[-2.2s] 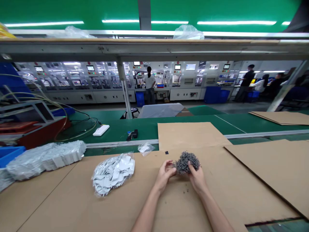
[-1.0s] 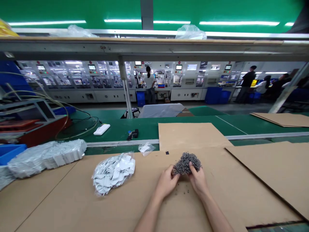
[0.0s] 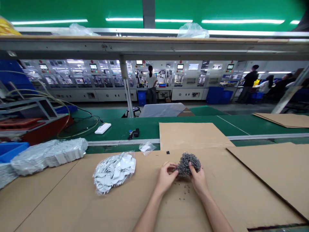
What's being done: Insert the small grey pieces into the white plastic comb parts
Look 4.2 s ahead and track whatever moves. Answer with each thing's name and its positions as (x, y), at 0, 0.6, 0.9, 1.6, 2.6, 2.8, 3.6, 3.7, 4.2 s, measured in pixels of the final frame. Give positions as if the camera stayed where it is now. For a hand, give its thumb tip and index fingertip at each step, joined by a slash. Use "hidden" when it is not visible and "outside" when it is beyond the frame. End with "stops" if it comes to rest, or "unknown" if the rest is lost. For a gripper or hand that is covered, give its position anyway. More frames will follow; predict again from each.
left hand: (178, 170)/(177, 167) (174, 164)/(174, 166) (179, 170)/(179, 169) (176, 167)/(176, 165) (180, 172)/(177, 167) (176, 166)/(177, 166) (184, 177)/(180, 166) (183, 175)/(180, 166) (174, 165)/(173, 164)

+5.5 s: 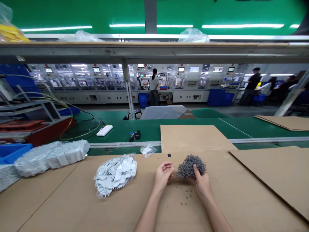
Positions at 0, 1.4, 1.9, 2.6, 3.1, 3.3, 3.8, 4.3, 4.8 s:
left hand: (173, 167)/(171, 165) (179, 173)/(176, 168) (184, 178)/(181, 170) (180, 174)/(179, 172) (179, 175)/(176, 165) (176, 170)/(175, 167) (180, 174)/(180, 168) (177, 170)/(176, 171) (181, 175)/(179, 172)

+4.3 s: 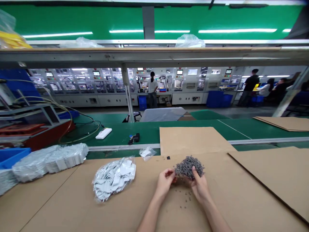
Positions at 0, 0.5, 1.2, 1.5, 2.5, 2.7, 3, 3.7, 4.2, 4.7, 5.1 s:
clump of small grey pieces: (189, 168) (188, 168) (187, 168) (187, 168) (188, 168) (198, 165) (206, 163) (214, 167) (215, 166) (214, 165) (213, 164)
left hand: (176, 172)/(176, 173) (180, 178)/(178, 175) (171, 168)/(172, 169) (174, 171)/(173, 170) (171, 169)/(171, 169) (167, 174)/(170, 165) (163, 163)/(166, 158) (163, 156)/(163, 156) (182, 176)/(183, 170) unknown
right hand: (193, 169)/(192, 164) (192, 169)/(192, 165) (191, 170)/(191, 164) (191, 170)/(192, 164) (193, 169)/(193, 164) (202, 166)/(201, 163) (210, 166)/(208, 163) (217, 167)/(218, 165) (219, 167)/(218, 164) (218, 166)/(215, 164) (217, 166)/(213, 164)

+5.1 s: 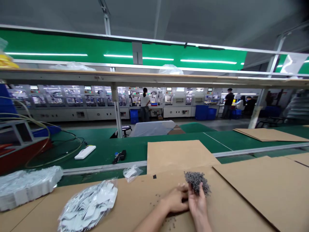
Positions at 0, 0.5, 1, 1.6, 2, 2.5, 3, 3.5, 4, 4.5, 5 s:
clump of small grey pieces: (197, 182) (198, 182) (188, 183) (169, 188) (172, 188) stops
left hand: (191, 204)/(195, 199) (178, 215)/(182, 208) (175, 209)/(171, 192) (164, 197)/(162, 185) (159, 195)/(158, 190) (157, 193)/(155, 190) (155, 191)/(156, 188) stops
right hand: (201, 183)/(197, 181) (199, 183)/(196, 180) (191, 184)/(190, 182) (173, 191)/(175, 182) (175, 189)/(177, 183) stops

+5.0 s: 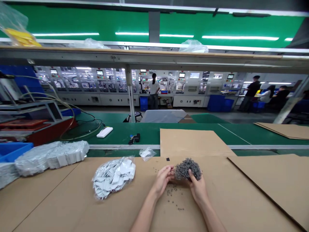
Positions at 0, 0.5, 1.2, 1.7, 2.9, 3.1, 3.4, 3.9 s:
left hand: (170, 168)/(174, 168) (168, 166)/(174, 166) (168, 166)/(174, 167) (167, 166)/(173, 166) (164, 164)/(174, 165) (164, 164)/(174, 165) (163, 164)/(173, 165) (161, 165)/(172, 165)

